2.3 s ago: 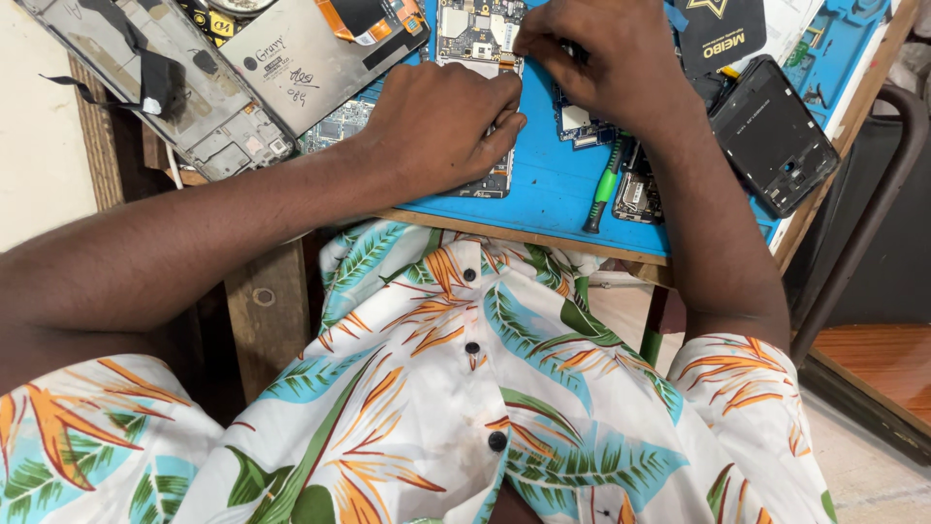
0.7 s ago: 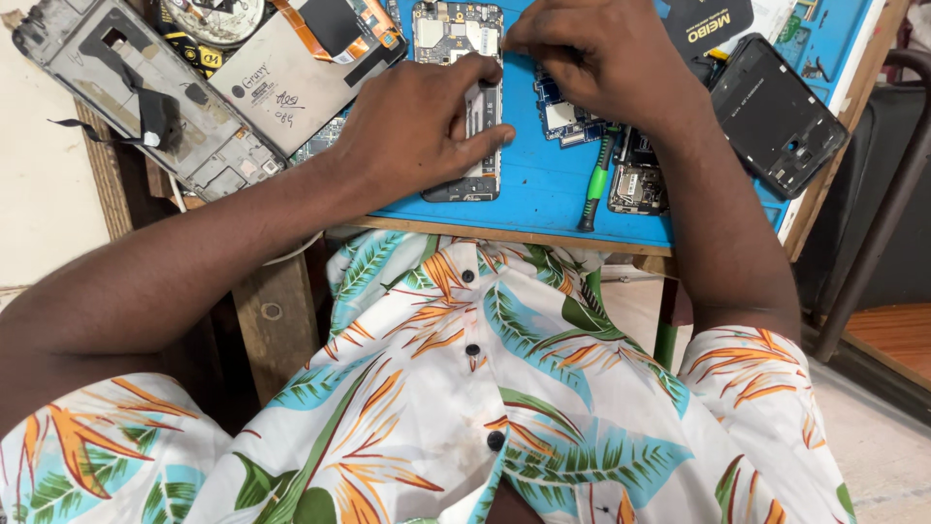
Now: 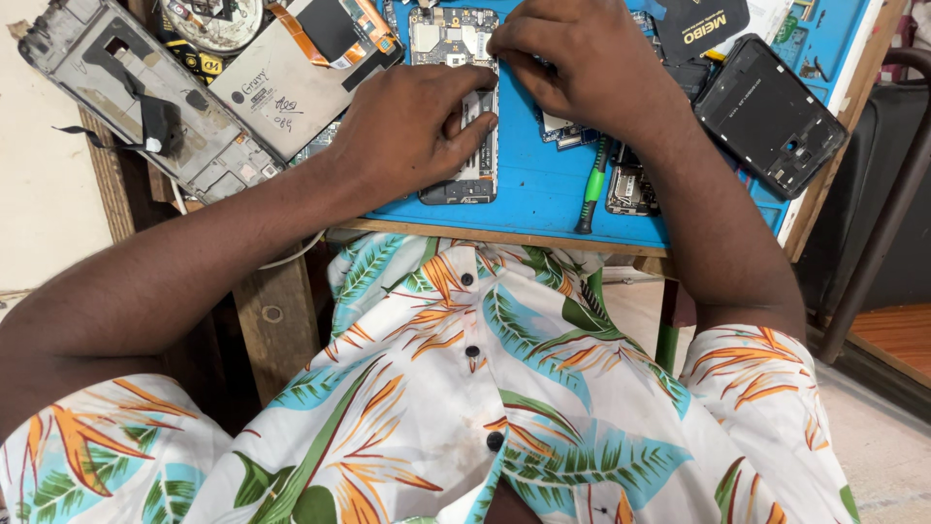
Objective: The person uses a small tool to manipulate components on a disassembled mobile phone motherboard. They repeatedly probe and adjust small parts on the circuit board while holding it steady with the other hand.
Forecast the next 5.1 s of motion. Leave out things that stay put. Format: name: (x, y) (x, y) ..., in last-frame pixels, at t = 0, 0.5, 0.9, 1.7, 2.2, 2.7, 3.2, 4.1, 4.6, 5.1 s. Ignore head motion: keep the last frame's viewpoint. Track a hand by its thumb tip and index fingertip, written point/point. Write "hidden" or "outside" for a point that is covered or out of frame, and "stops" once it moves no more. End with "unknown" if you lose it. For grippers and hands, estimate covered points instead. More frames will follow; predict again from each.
opened phone with exposed motherboard: (455, 105) (454, 97) (458, 105) (453, 93) stops
left hand: (488, 126)/(488, 85) (490, 111)/(489, 59) (494, 117)/(492, 67) (487, 107)/(480, 78) (490, 118)/(494, 100) (476, 139)/(495, 117) (470, 103)/(483, 89) (469, 87)/(488, 72) (475, 77)/(489, 66) (473, 73)/(489, 60)
right hand: (518, 66)/(511, 58) (516, 61)/(498, 33) (514, 59)/(511, 33) (524, 79)/(497, 44) (524, 65)/(496, 30) (528, 49)/(494, 26) (539, 49)/(499, 18) (536, 49)/(505, 14) (537, 51)/(511, 15) (535, 51)/(512, 11)

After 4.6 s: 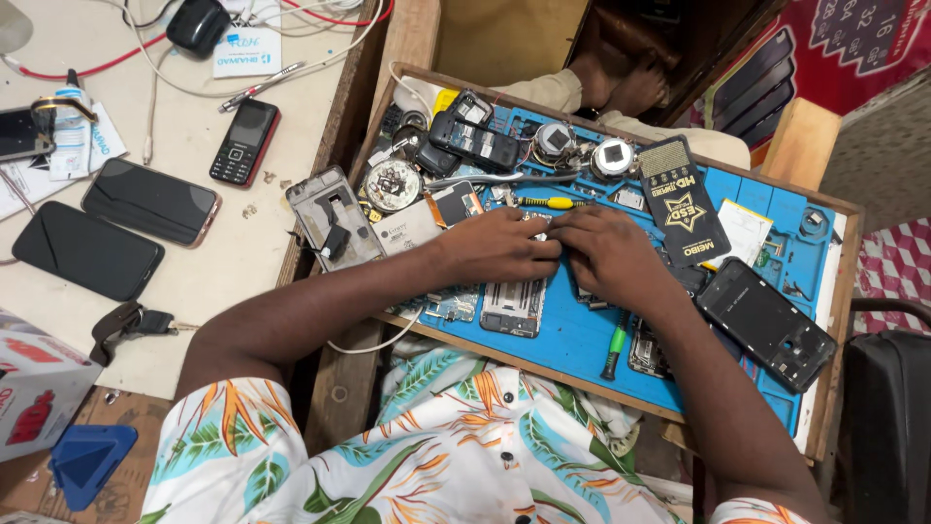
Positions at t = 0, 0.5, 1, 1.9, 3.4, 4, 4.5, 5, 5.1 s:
left hand: (533, 269)/(543, 263) (532, 266)/(543, 260) (529, 264)/(542, 257) (528, 260)/(545, 253) (545, 285)/(539, 277) (545, 301)/(537, 296) (542, 316)/(539, 309) (537, 324)/(536, 319) (537, 326)/(537, 321)
right hand: (574, 258)/(557, 237) (572, 258)/(558, 236) (572, 257)/(552, 239) (570, 259)/(551, 241) (552, 252)/(552, 238) stops

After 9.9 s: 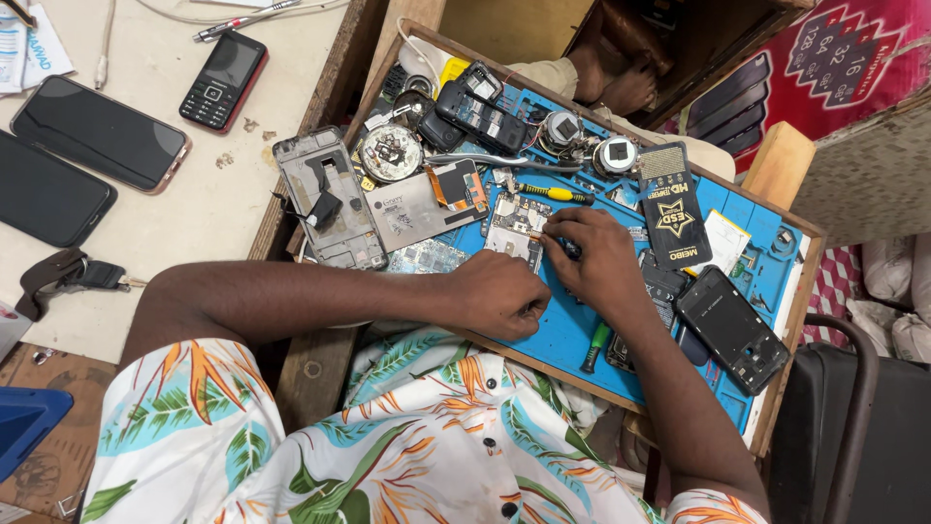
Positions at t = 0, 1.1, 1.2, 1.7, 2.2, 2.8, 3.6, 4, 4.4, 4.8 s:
opened phone with exposed motherboard: (509, 258) (510, 256) (509, 257) (509, 258) (511, 268) (513, 267) (519, 269) (512, 269) (504, 275) (505, 277)
left hand: (526, 320)/(525, 317) (525, 326)/(524, 321) (524, 326)/(522, 321) (518, 326)/(522, 323) (518, 331)/(524, 329) (520, 335)/(525, 331) (522, 340)/(531, 334) (511, 349)/(538, 334) (503, 340)/(531, 325) (502, 340)/(532, 327)
right hand: (544, 243)/(549, 233) (546, 240)/(551, 231) (547, 241)/(549, 231) (555, 287)/(546, 237) (591, 247)/(570, 226) (576, 246)/(566, 230) (561, 248)/(568, 225) (596, 229)/(607, 213) (593, 244)/(597, 228) (561, 210)/(558, 190)

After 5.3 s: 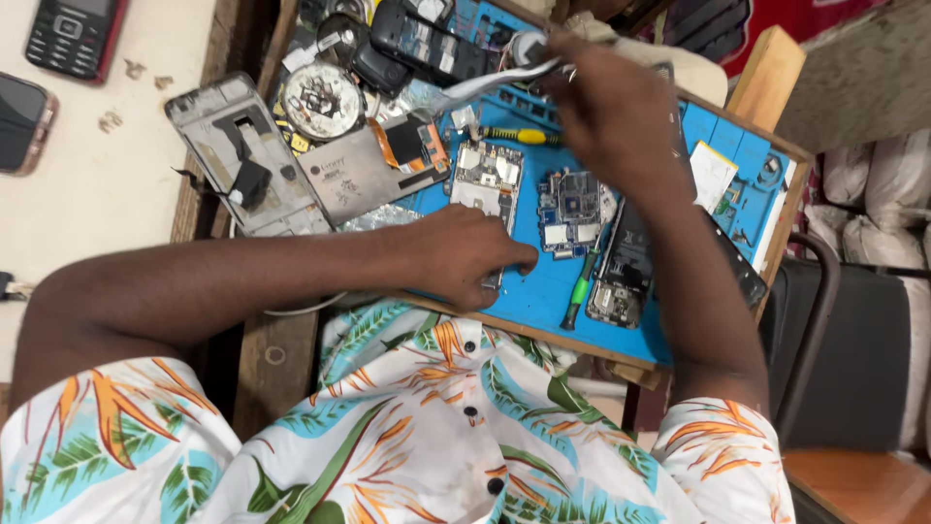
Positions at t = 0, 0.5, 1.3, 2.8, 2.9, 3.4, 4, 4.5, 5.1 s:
gray cleaning toothbrush: (506, 76) (545, 174) (542, 194) (545, 209) (551, 216) (547, 206) stops
left hand: (482, 292)/(520, 268) (501, 297)/(532, 272) (491, 303)/(507, 282) stops
right hand: (553, 85)/(554, 47) (544, 200)/(542, 157) (544, 228)/(511, 192) (552, 235)/(521, 191) (556, 233)/(520, 194) (552, 233)/(521, 186) (555, 230)/(525, 194) stops

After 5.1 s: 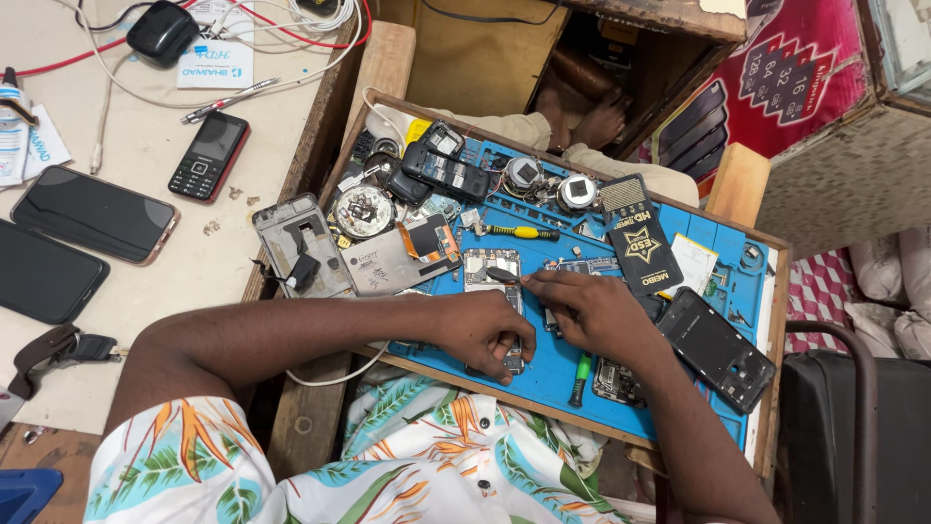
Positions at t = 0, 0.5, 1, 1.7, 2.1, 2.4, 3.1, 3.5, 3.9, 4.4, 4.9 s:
right hand: (558, 312)/(530, 287) (559, 313)/(530, 288) (558, 312)/(526, 286) (558, 313)/(524, 284) (559, 314)/(523, 283) (558, 317)/(521, 287) (556, 316)/(522, 287) (555, 320)/(517, 286) (557, 319)/(520, 290) (554, 319)/(520, 290) (550, 325)/(512, 294)

